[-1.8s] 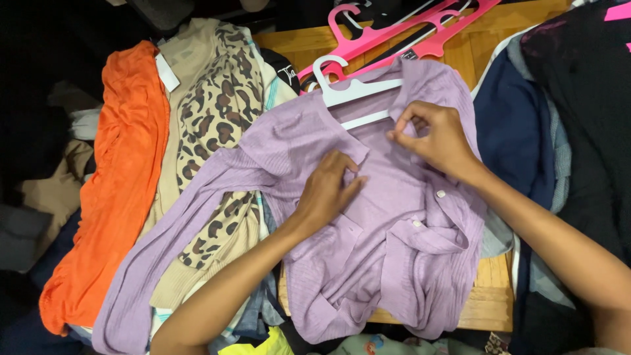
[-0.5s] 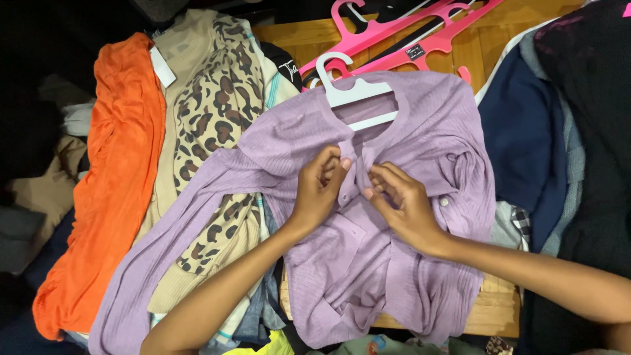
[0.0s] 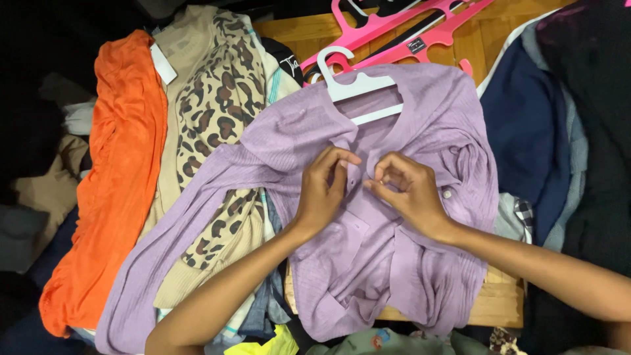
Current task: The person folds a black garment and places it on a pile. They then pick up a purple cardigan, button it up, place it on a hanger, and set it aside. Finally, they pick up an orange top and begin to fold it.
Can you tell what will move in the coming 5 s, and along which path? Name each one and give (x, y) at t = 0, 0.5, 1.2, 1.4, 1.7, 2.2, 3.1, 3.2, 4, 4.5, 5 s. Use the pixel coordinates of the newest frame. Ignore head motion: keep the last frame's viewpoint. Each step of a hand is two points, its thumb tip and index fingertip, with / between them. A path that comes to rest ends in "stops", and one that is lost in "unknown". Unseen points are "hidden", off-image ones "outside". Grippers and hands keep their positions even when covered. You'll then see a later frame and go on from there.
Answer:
purple button-up cardigan: (377, 197) (374, 201) (380, 191) (380, 190) (381, 190) (382, 190) (383, 191) (382, 191) (389, 189) (380, 192) (379, 194)
left hand: (343, 161)/(357, 162) (374, 200)/(370, 174) (372, 195)/(363, 160) (369, 190)/(360, 158) (376, 198)/(362, 161) (377, 196)/(373, 168) (378, 198)/(380, 177) (380, 199)/(381, 177) (388, 198)/(383, 182) (376, 209)/(370, 188) (381, 208)/(363, 197)
right hand: (365, 184)/(378, 180) (377, 200)/(377, 188) (378, 199)/(381, 190) (380, 196)/(385, 189) (380, 195)/(384, 190) (379, 197)/(383, 192) (383, 196)/(387, 194) (383, 197)/(388, 196) (419, 156)/(420, 153) (395, 196)/(395, 174) (412, 174)/(403, 171)

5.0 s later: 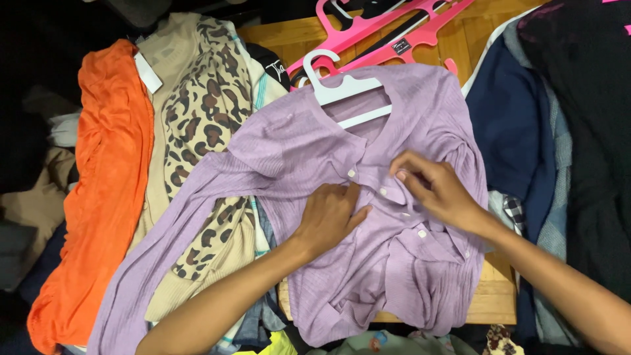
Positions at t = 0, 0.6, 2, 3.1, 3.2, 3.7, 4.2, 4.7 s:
left hand: (372, 210)/(353, 200) (359, 203)/(357, 198) (368, 196)/(371, 186) (376, 200)/(375, 193) (376, 195)/(376, 188) (372, 206)/(359, 187) (361, 199)/(356, 197) (362, 195)/(367, 187)
right hand: (401, 176)/(392, 174) (383, 196)/(376, 184) (378, 196)/(378, 186) (378, 196)/(382, 186) (386, 192)/(385, 185) (393, 188)/(385, 134) (386, 189)/(383, 189) (378, 194)/(375, 182)

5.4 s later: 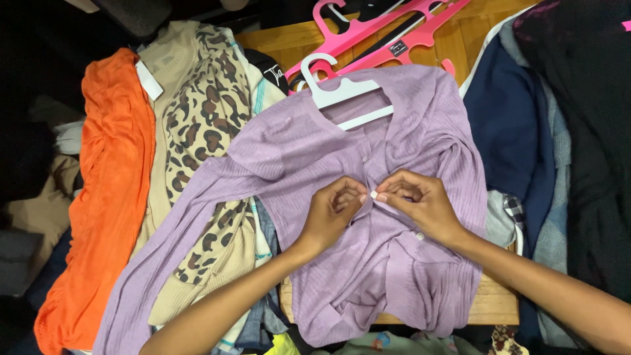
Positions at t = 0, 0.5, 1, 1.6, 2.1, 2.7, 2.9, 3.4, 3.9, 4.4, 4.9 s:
left hand: (365, 197)/(366, 190) (371, 202)/(371, 193) (374, 206)/(370, 198) (376, 203)/(375, 196) (381, 224)/(374, 202) (361, 209)/(362, 189) (358, 197)/(363, 190) (352, 218)/(346, 205) (353, 195)/(351, 192) (364, 210)/(362, 198) (371, 219)/(370, 200)
right hand: (377, 197)/(376, 188) (375, 199)/(376, 190) (374, 204)/(374, 199) (382, 194)/(385, 174) (395, 177)/(377, 144) (398, 217)/(402, 213) (395, 217)/(399, 209) (397, 207)/(400, 205) (385, 199)/(384, 192) (378, 212)/(380, 213) (377, 210)/(382, 214)

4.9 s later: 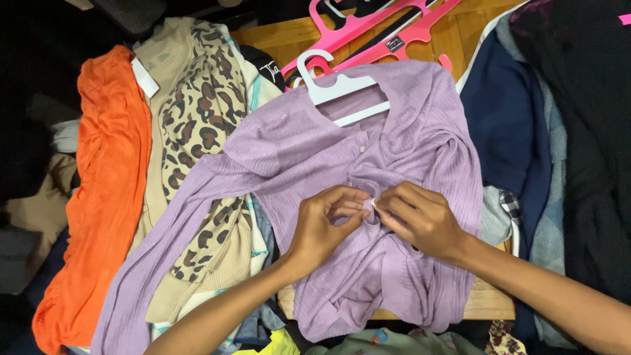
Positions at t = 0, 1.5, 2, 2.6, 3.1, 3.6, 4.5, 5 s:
left hand: (369, 216)/(369, 196) (373, 209)/(372, 202) (368, 220)/(369, 210) (337, 185)/(340, 187) (343, 192)/(339, 192) (362, 203)/(353, 199) (369, 207)/(369, 201) (368, 207)/(368, 201)
right hand: (375, 206)/(380, 210) (380, 201)/(382, 188) (394, 169)/(389, 142) (388, 189)/(390, 166) (396, 183)/(401, 179) (381, 204)/(379, 190) (374, 211)/(377, 203) (375, 209)/(377, 205)

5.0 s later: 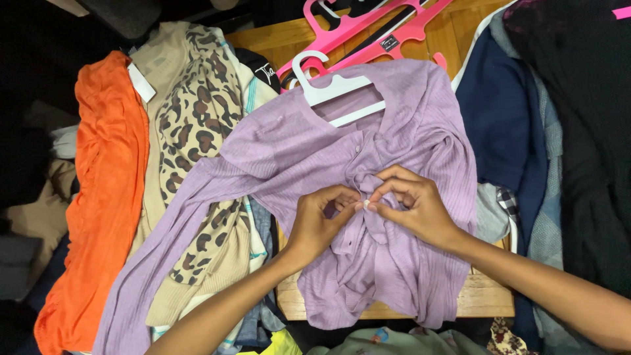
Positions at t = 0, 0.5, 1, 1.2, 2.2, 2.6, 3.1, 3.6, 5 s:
left hand: (364, 206)/(364, 200) (362, 209)/(367, 203) (368, 213)/(371, 201) (370, 211)/(370, 203) (375, 214)/(377, 212) (368, 210)/(369, 193) (341, 179)/(327, 167) (368, 220)/(373, 208) (358, 210)/(347, 187)
right hand: (371, 208)/(373, 204) (372, 207)/(373, 202) (371, 204)/(372, 203) (372, 207)/(372, 204) (379, 209)/(379, 198) (372, 206)/(380, 191) (374, 198)/(376, 168) (391, 180)/(372, 183) (362, 217)/(362, 211)

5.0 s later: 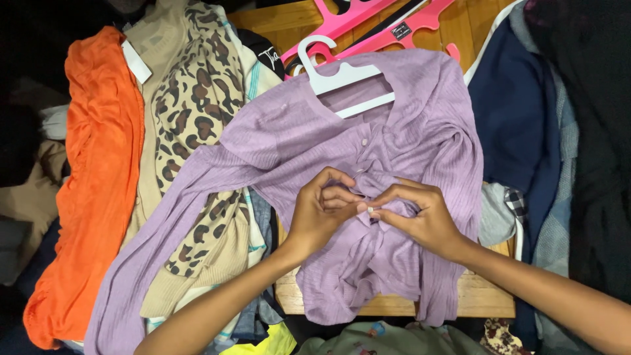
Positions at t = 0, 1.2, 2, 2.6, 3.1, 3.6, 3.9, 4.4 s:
purple button-up cardigan: (369, 185) (370, 186) (370, 187) (372, 188) (369, 192) (364, 174) (311, 166) (272, 177)
white plastic hanger: (345, 77) (345, 77) (345, 77) (345, 77) (345, 77) (313, 23) outside (99, 20)
left hand: (366, 207)/(354, 183) (371, 217)/(359, 188) (370, 214)/(375, 214) (330, 169)/(326, 168) (273, 132)/(264, 103) (224, 104)/(209, 107) (122, 101)/(121, 111) (44, 126)/(44, 136)
right hand: (370, 215)/(371, 209) (374, 208)/(374, 210) (374, 211)/(372, 202) (390, 230)/(378, 219) (445, 143)/(473, 120) (468, 102)/(465, 76) (412, 228)/(398, 214) (372, 223)/(398, 145)

